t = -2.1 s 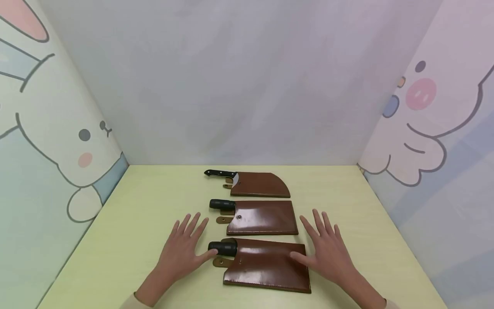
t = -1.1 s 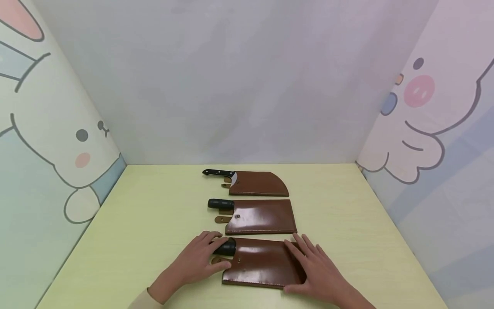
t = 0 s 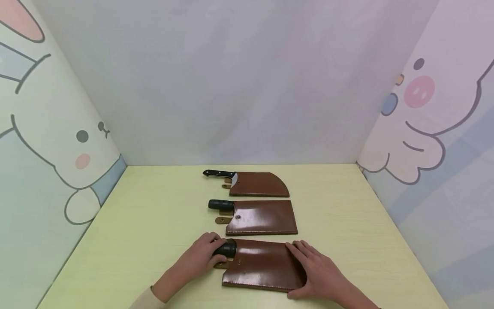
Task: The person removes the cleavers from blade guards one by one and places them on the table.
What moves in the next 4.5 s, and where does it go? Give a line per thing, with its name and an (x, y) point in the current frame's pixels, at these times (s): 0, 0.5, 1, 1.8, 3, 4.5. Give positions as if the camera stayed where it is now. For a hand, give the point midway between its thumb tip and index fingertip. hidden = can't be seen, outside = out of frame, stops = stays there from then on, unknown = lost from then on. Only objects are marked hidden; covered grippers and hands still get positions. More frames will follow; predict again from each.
large black-bladed cleaver: (228, 249) (227, 244) (227, 240) (225, 244) hidden (212, 249)
large rectangular brown leather sheath: (264, 265) (264, 260) (266, 255) (267, 255) (273, 257) (291, 252)
left hand: (225, 254) (224, 249) (220, 245) (210, 244) unknown
right hand: (287, 272) (288, 267) (290, 264) (292, 263) (299, 263) (317, 259)

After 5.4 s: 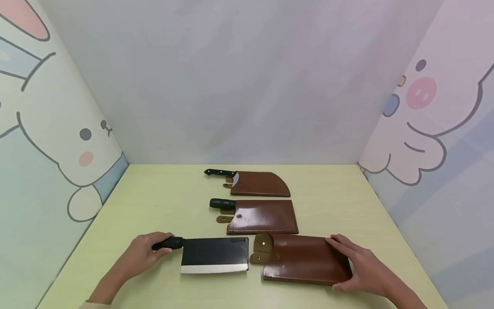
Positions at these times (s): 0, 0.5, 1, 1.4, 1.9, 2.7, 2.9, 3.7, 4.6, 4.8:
left hand: (171, 247) (170, 250) (170, 253) (175, 247) (197, 220) (224, 204) stops
right hand: (330, 266) (331, 269) (329, 269) (327, 262) (312, 235) (282, 219) (277, 219) (277, 221) (281, 217) (281, 217)

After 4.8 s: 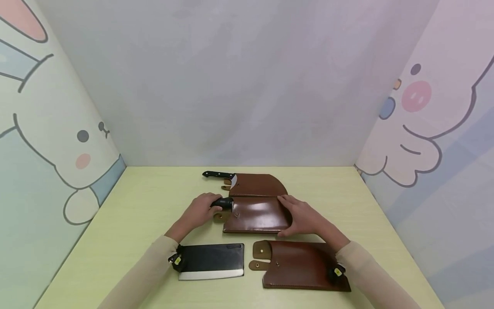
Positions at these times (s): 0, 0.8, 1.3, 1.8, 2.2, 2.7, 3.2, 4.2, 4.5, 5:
smaller black-bladed cleaver: (225, 203) (224, 205) (228, 209) (227, 213) (224, 213) (222, 214) (221, 214) (218, 212) (215, 213) (213, 217)
smaller rectangular brown leather sheath: (259, 215) (260, 215) (264, 217) (268, 218) (269, 218) (271, 218) (275, 218) (290, 218) (295, 218) (298, 220)
left hand: (221, 206) (219, 208) (216, 209) (210, 208) (207, 209) (203, 208) (199, 207) (185, 206) (183, 206) (182, 209)
right hand: (279, 218) (280, 219) (285, 219) (289, 220) (290, 220) (292, 220) (297, 220) (313, 221) (318, 222) (321, 223)

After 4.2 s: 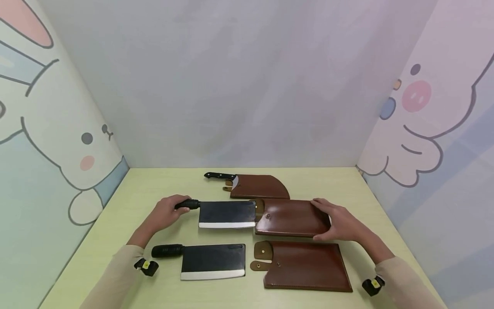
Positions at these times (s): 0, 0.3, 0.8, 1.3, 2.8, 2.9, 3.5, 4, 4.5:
left hand: (187, 206) (185, 207) (184, 209) (185, 211) (209, 177) (209, 177) (213, 176) stops
right hand: (313, 222) (319, 222) (322, 223) (321, 223) (289, 191) (287, 190) (276, 191) stops

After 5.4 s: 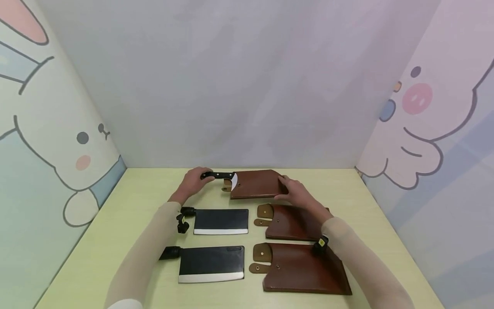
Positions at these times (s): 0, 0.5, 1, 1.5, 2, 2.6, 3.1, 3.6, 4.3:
curved brown leather sheath: (259, 185) (260, 184) (262, 185) (266, 184) (269, 183) (273, 182) (276, 183) (278, 181) hidden
left hand: (212, 176) (212, 175) (211, 177) (205, 176) (201, 176) (194, 174) (188, 174) (183, 174) (176, 174)
right hand: (277, 188) (279, 188) (281, 189) (286, 189) (288, 187) (292, 187) (295, 187) (298, 186) unknown

